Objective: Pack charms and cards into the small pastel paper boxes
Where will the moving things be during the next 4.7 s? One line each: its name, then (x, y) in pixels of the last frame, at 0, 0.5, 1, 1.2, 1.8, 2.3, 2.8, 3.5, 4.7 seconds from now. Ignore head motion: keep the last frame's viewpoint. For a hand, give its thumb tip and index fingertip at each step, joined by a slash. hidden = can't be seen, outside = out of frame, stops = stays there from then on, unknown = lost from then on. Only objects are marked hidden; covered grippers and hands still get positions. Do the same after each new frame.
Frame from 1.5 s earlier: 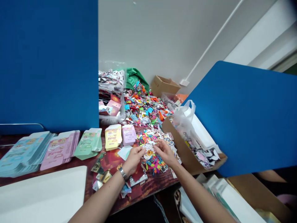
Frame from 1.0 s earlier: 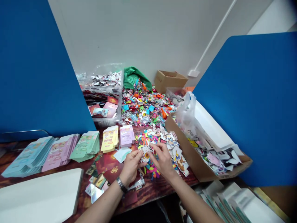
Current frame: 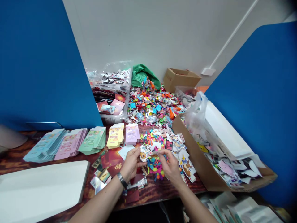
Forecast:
bunch of cartoon stickers: (145, 153) (148, 158) (149, 161) (148, 161) (150, 157) (150, 160) (151, 158) (145, 156) (150, 165)
left hand: (143, 147)/(144, 150) (148, 151)/(148, 153) (148, 153)/(149, 155) (148, 153)/(148, 154) (151, 153)/(151, 158) (150, 157)/(148, 159) (150, 154)/(148, 156) (143, 150)/(142, 153) (154, 159)/(151, 160)
right hand: (161, 154)/(159, 153) (151, 156)/(148, 148) (154, 156)/(153, 158) (153, 159)/(150, 153) (155, 159)/(154, 161) (163, 152)/(161, 153) (157, 160)/(156, 155) (165, 158)/(164, 157) (156, 166)/(150, 166)

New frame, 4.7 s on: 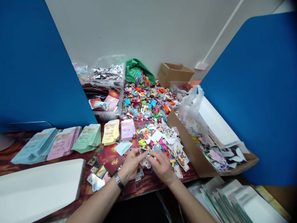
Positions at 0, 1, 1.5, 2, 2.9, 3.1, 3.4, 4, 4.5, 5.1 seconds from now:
light blue paper box: hidden hidden hidden hidden hidden hidden (60, 137) (101, 150) (110, 152) (108, 154)
left hand: (149, 152)/(146, 154) (148, 152)/(149, 154) (143, 160)/(144, 154) (91, 168)/(91, 166) unknown
right hand: (152, 159)/(146, 160) (164, 150)/(162, 150) (163, 134)/(161, 131) (135, 144)/(131, 140) (113, 155)/(109, 156) (112, 156)/(107, 157) (100, 154)/(90, 150) (114, 153)/(106, 144) (113, 146)/(109, 146) (115, 156)/(110, 145)

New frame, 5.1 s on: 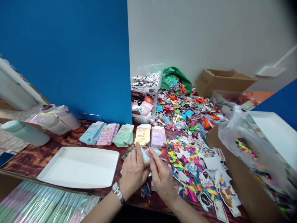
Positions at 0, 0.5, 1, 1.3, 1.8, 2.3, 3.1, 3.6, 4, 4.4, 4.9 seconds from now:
light blue paper box: (145, 157) (146, 152) (134, 154) (136, 154) (144, 157) (141, 158) (150, 161) (152, 161) (156, 162) (161, 161) (161, 161)
pale blue card: (156, 151) (153, 152) (151, 153) (151, 157) (155, 157) (156, 149) hidden hidden hidden hidden hidden
left hand: (144, 163)/(138, 143) (146, 160)/(141, 140) (146, 161)/(137, 141) (145, 163)/(137, 144) (148, 167)/(142, 149) (146, 164)/(139, 152) (153, 169)/(146, 153) (154, 169)/(148, 152) (157, 170)/(153, 153) (159, 167)/(156, 151) (160, 166)/(159, 150)
right hand: (151, 161)/(148, 148) (153, 154)/(152, 143) (154, 157)/(154, 152) (152, 160)/(155, 155) (154, 160)/(159, 153) (169, 149)/(167, 146) (194, 166)/(194, 164) (190, 165)/(187, 161) (189, 161)/(189, 162) (187, 157)/(188, 161) (168, 158)/(166, 157)

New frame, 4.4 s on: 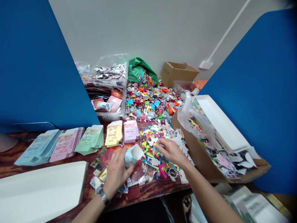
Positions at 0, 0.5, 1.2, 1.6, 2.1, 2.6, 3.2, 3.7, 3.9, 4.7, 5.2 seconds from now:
light blue paper box: (133, 155) (134, 155) (130, 153) (127, 146) (123, 148) (123, 150) (125, 150) (128, 151) (126, 150) (123, 150) (122, 152)
round grey wrapped charm: hidden hidden hidden (143, 123) (136, 140) (129, 144) hidden hidden hidden hidden hidden
left hand: (132, 162)/(128, 147) (133, 161)/(131, 145) (131, 158)/(125, 143) (130, 150)/(123, 138) (126, 151)/(119, 140) (126, 154)/(120, 141) (126, 155)/(120, 139) (126, 158)/(121, 142) (125, 156)/(118, 141) (125, 156)/(116, 140) (125, 158)/(115, 143)
right hand: (156, 145)/(157, 148) (138, 151)/(137, 151) (150, 112)/(150, 109) (149, 120)/(147, 118) (146, 142)/(139, 141) (134, 141)/(131, 142) (131, 150)/(125, 149) (123, 116)/(124, 115) unknown

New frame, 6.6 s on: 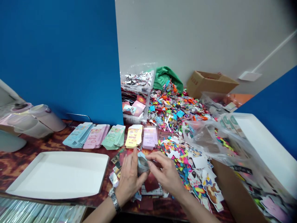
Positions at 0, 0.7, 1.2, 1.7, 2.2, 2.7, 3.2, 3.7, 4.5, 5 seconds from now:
light blue paper box: (142, 163) (140, 166) (140, 168) (135, 169) (134, 172) (133, 170) (123, 174) (81, 170) (80, 179) (80, 179)
white rectangular tray: (60, 175) (60, 175) (60, 175) (60, 175) (60, 175) (60, 175) (37, 175) (35, 175) stops
left hand: (143, 168)/(135, 148) (140, 172)/(132, 149) (140, 174)/(133, 152) (138, 176)/(127, 151) (137, 176)/(131, 155) (100, 175)/(106, 166) (88, 178)/(90, 165) (90, 173)/(77, 158) (82, 137)/(66, 130) (86, 131)/(68, 122)
right hand: (150, 162)/(145, 159) (147, 167)/(143, 160) (143, 173)/(144, 155) (143, 175)/(140, 157) (139, 175)/(133, 160) (144, 164)/(140, 155) (131, 168)/(127, 159) (118, 176)/(115, 159) (123, 177)/(119, 164) (125, 177)/(121, 165)

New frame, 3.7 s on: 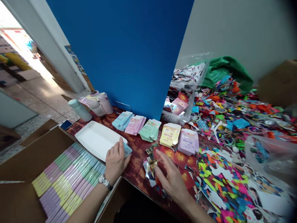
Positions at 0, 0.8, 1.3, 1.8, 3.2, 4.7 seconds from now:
light blue paper box: (125, 149) (123, 155) stops
light blue paper box: hidden (125, 117) (125, 113) (164, 147) (176, 155) (164, 163)
red glossy card: hidden hidden hidden hidden (194, 185) (181, 167)
left hand: (130, 154)/(124, 139) (126, 123)/(117, 114) (129, 118)/(118, 109) (159, 153)/(159, 136) (177, 176)/(168, 144) (176, 185)/(169, 151)
right hand: (156, 167)/(155, 151) (161, 171)/(159, 157) (162, 172)/(161, 159) (167, 157)/(164, 146) (191, 157)/(188, 148) (183, 167)/(185, 162)

